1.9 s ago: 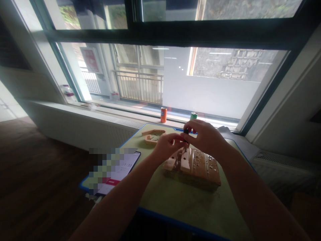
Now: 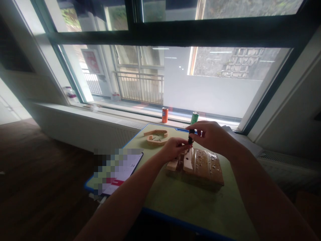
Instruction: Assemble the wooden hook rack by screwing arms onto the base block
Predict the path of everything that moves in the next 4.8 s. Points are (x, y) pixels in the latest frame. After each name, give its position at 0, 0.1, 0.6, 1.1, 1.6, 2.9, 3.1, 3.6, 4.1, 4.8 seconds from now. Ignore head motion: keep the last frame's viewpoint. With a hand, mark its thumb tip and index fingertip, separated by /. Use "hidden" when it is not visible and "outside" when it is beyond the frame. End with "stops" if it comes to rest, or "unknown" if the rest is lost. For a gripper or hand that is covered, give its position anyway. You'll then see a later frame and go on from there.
right hand: (192, 134)/(186, 130) (191, 134)/(187, 131) (192, 135)/(189, 131) (193, 135)/(189, 132) (193, 135)/(192, 132) (193, 135)/(193, 134) (191, 136)/(199, 136) (191, 135)/(197, 135) (190, 133)/(193, 136) (190, 132)/(193, 132)

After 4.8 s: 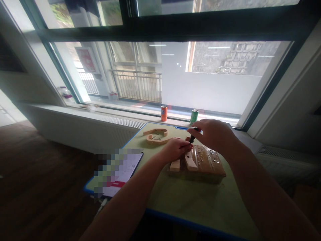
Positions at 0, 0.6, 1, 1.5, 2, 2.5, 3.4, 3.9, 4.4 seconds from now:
black-handled screwdriver: (193, 138) (191, 137) (191, 137) (189, 138) (190, 136) (191, 137) (190, 136) (186, 133) (213, 137)
left hand: (192, 148)/(191, 150) (191, 145)/(193, 147) (191, 145)/(191, 147) (191, 146)/(190, 148) (191, 146)/(190, 149) (191, 147)/(192, 148) (190, 147)/(190, 150) (188, 148)/(189, 149) (171, 134)/(173, 133)
right hand: (191, 131)/(194, 130) (190, 132)/(190, 129) (191, 131)/(195, 132) (187, 134)/(191, 131) (188, 132)/(192, 130) (190, 131)/(190, 132) (186, 132)/(190, 131) (181, 135)/(186, 136) (223, 137)/(223, 138)

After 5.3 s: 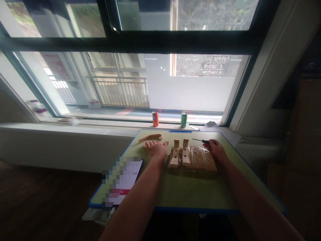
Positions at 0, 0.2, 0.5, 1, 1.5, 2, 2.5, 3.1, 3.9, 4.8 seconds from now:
black-handled screwdriver: (203, 141) (203, 143) (203, 143) (204, 142) (208, 142) (207, 142) (214, 141) (216, 141) (212, 141) (210, 140)
small metal screw: hidden hidden hidden hidden hidden hidden hidden (163, 131) (184, 149) (185, 155)
left hand: (166, 142)/(159, 144) (167, 142)/(160, 147) (167, 142)/(161, 147) (168, 144)/(162, 148) (168, 142)/(161, 147) (165, 145)/(161, 147) (164, 146)/(162, 148) (164, 134)/(164, 134) (184, 151)/(186, 150) (184, 153)/(186, 154)
right hand: (209, 141)/(210, 141) (208, 141)/(208, 142) (208, 141)/(209, 142) (210, 141)/(210, 142) (213, 141)/(213, 141) (213, 140)/(212, 142) (220, 141)/(219, 141) (221, 141)/(220, 142) (218, 140)/(218, 140) (216, 140)/(216, 141)

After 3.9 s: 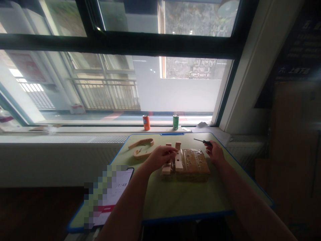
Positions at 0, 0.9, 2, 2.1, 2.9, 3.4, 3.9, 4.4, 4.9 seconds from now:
black-handled screwdriver: (204, 142) (202, 142) (200, 142) (191, 142) (180, 139) (180, 141) stops
small metal screw: (177, 153) (178, 159) hidden hidden hidden hidden hidden hidden hidden
left hand: (176, 155)/(178, 154) (176, 157)/(178, 158) (181, 160)/(180, 160) (180, 161)/(180, 161) (182, 160)/(178, 163) (182, 160)/(176, 163) (182, 160)/(177, 163) (181, 161)/(179, 162) (181, 161)/(180, 161)
right hand: (209, 141)/(209, 141) (208, 140)/(207, 141) (203, 134)/(204, 138) (192, 133)/(192, 134) (177, 133)/(178, 135) (177, 134)/(178, 137) (177, 135)/(182, 138) (174, 137)/(175, 136) (178, 134)/(179, 136)

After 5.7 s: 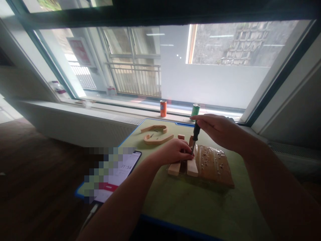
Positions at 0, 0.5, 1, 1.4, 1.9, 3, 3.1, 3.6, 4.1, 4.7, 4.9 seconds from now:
black-handled screwdriver: (196, 135) (192, 135) (197, 136) (204, 134) (196, 135) (192, 133) (193, 133) (198, 135) (196, 133) stops
wooden base block with hook arms: (206, 165) (206, 165) (206, 165) (206, 165) (206, 165) (199, 167) stops
left hand: (194, 159)/(192, 158) (195, 160)/(193, 158) (197, 152)/(195, 152) (196, 149)/(194, 152) (195, 151)/(197, 149) (195, 152)/(196, 152) stops
right hand: (200, 122)/(190, 120) (193, 125)/(189, 122) (195, 122)/(195, 123) (201, 122)/(195, 120) (194, 127)/(192, 120) (193, 138)/(190, 133) (193, 137)/(191, 134) (195, 138)/(192, 139) (197, 136)/(192, 135) (196, 138)/(192, 134) (193, 140)/(191, 138)

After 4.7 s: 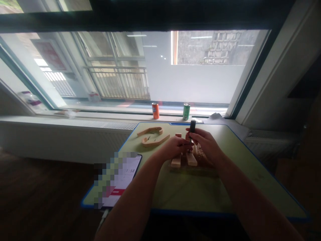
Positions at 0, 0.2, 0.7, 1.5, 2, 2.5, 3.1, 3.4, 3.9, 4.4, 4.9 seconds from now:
black-handled screwdriver: (192, 131) (190, 131) (192, 130) (192, 133) (192, 132) (190, 134) (191, 134) (190, 134) (188, 134) (207, 125) (207, 132)
left hand: (191, 147)/(193, 147) (192, 148)/(192, 147) (192, 149)/(193, 147) (192, 148)/(192, 147) (191, 148)/(191, 146) (192, 148)/(192, 147) (192, 148)/(192, 146) (192, 146)/(192, 147) (191, 146)/(192, 147) (183, 137)/(186, 135) (158, 141)/(160, 141)
right hand: (191, 134)/(187, 131) (189, 136)/(186, 134) (189, 136)/(187, 131) (190, 135)/(189, 132) (190, 135)/(188, 132) (191, 134)/(188, 129) (189, 136)/(188, 132) (191, 135)/(188, 131) (189, 136)/(188, 132) (205, 124)/(201, 126) (204, 133)/(205, 135)

